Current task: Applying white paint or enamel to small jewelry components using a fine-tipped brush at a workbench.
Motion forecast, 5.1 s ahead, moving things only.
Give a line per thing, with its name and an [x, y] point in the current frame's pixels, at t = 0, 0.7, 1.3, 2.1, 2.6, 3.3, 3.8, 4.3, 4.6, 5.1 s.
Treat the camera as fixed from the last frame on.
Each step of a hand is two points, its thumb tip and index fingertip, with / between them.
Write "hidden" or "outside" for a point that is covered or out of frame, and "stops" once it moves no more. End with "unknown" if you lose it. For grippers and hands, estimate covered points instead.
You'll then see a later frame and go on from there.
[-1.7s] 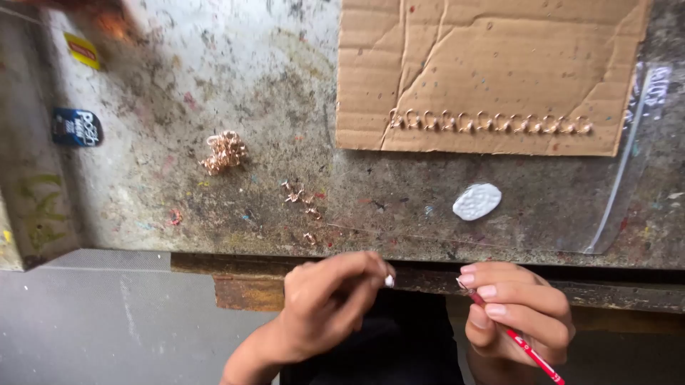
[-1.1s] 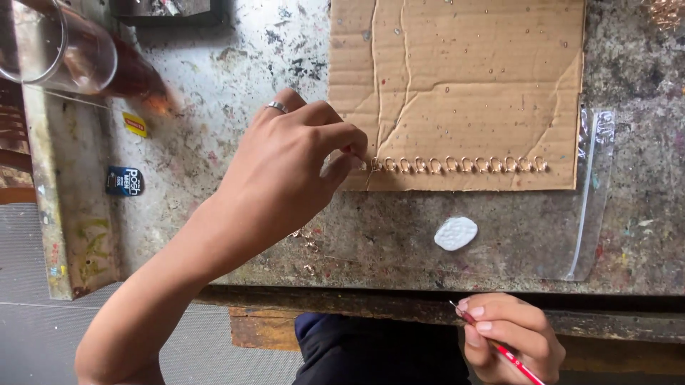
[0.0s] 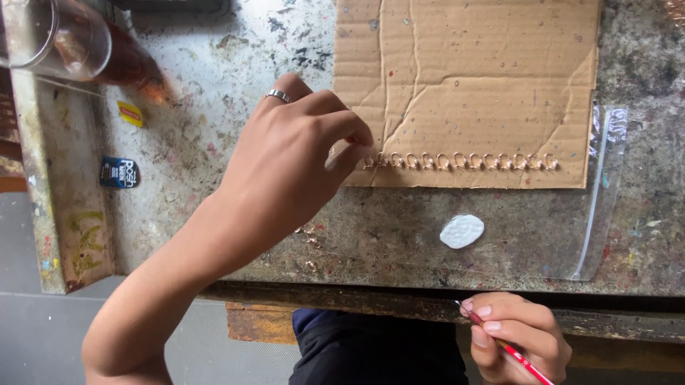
red fine-tipped brush: [507, 349] [513, 342] [513, 344] [524, 291] [523, 290] [518, 290] [520, 294] [537, 304] [526, 311] [528, 307]
small rose-gold earring loop: [311, 266] hidden hidden [393, 319] [386, 318] [377, 296] stops
left hand: [368, 147]/[362, 150] [300, 262]/[306, 263] [333, 322]/[322, 311] [386, 320]/[388, 316] [383, 319]/[379, 321] [368, 291]/[368, 295] stops
right hand: [478, 327]/[490, 327] [483, 321]/[507, 328] [485, 317]/[496, 322] [500, 260]/[514, 276] [502, 260]/[512, 275] [496, 262]/[508, 274] [499, 267]/[513, 280] [514, 281]/[530, 289] [504, 289]/[520, 302] [507, 284]/[520, 291]

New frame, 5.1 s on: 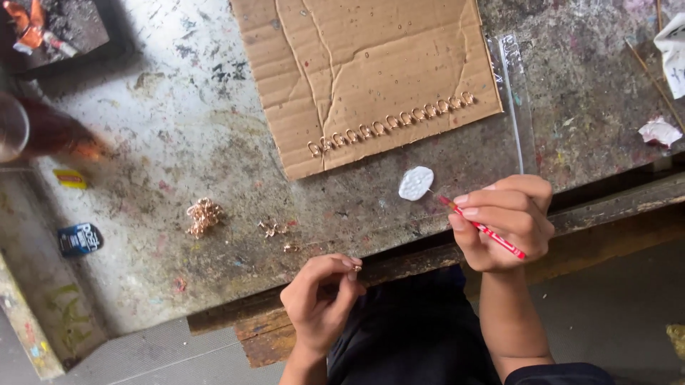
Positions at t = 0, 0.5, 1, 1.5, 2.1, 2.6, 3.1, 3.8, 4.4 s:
red fine-tipped brush: [481, 227] [499, 236] [500, 238] [505, 231] [504, 228] [475, 210] [473, 208] stops
small rose-gold earring loop: [356, 267] [368, 280] hidden hidden [394, 267] [365, 243] stops
left hand: [351, 269]/[348, 271] [360, 279]/[361, 284] [387, 278]/[395, 272] [388, 276]/[394, 274] [384, 272]/[386, 273] [359, 252]/[355, 252] [361, 251]/[356, 249] stops
right hand: [459, 214]/[471, 216] [479, 219]/[490, 222] [478, 223]/[492, 226] [483, 222]/[494, 218] [480, 218]/[493, 217] [445, 196]/[457, 202] stops

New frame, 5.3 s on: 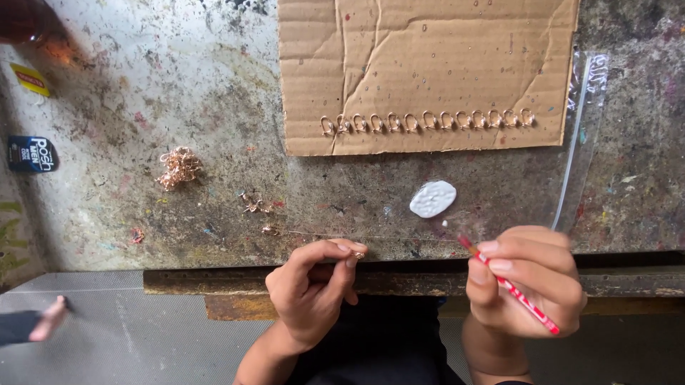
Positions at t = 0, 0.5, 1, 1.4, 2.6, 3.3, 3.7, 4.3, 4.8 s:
red fine-tipped brush: [507, 284] [427, 298] [419, 296] [418, 298] [417, 293] [416, 297] [418, 296] [420, 299] [479, 290]
right hand: [483, 265]/[509, 269] [391, 277]/[401, 282] [384, 271]/[393, 280] [383, 272]/[393, 281] [382, 272]/[394, 276] [380, 274]/[392, 278] [382, 276]/[394, 281] [383, 276]/[395, 280] [446, 262]/[472, 269]

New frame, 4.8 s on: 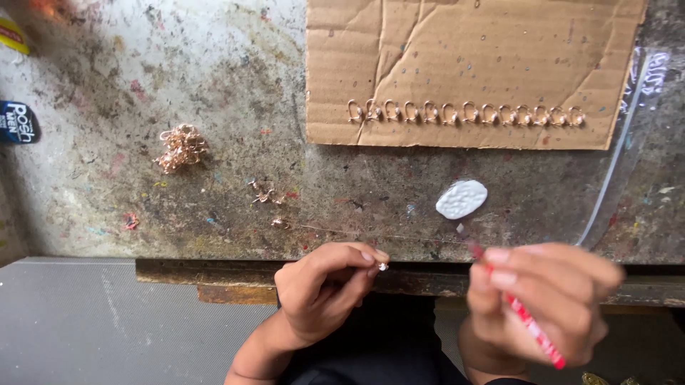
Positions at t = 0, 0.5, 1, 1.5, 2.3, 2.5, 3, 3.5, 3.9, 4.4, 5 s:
red fine-tipped brush: [516, 305] [521, 264] [517, 265] [520, 313] [448, 309] stops
small rose-gold earring loop: [382, 265] [379, 282] [381, 274] [379, 262] stops
left hand: [374, 265]/[367, 261] [369, 273]/[370, 277] [372, 268]/[370, 264] [369, 260]/[365, 256] stops
right hand: [479, 271]/[508, 281] [490, 222]/[501, 237] [485, 226]/[497, 242] [479, 291]/[484, 290] [405, 278]/[416, 285] stops

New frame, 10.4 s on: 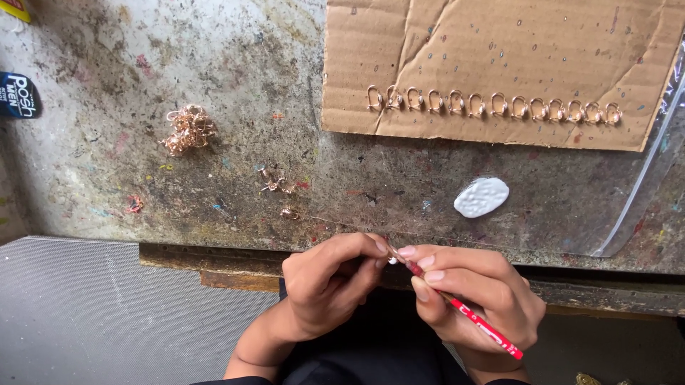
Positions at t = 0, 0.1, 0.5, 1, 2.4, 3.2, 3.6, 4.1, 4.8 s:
red fine-tipped brush: [460, 307] [464, 307] [561, 299] [566, 276] [478, 308] [473, 307] [474, 308] [467, 312] [469, 315]
right hand: [420, 284]/[433, 280] [424, 285]/[443, 283] [527, 264]/[553, 275] [527, 238]/[534, 248] [432, 276]/[441, 284] [426, 276]/[437, 283] [430, 277]/[437, 284] [423, 281]/[433, 285] [426, 286]/[436, 285]

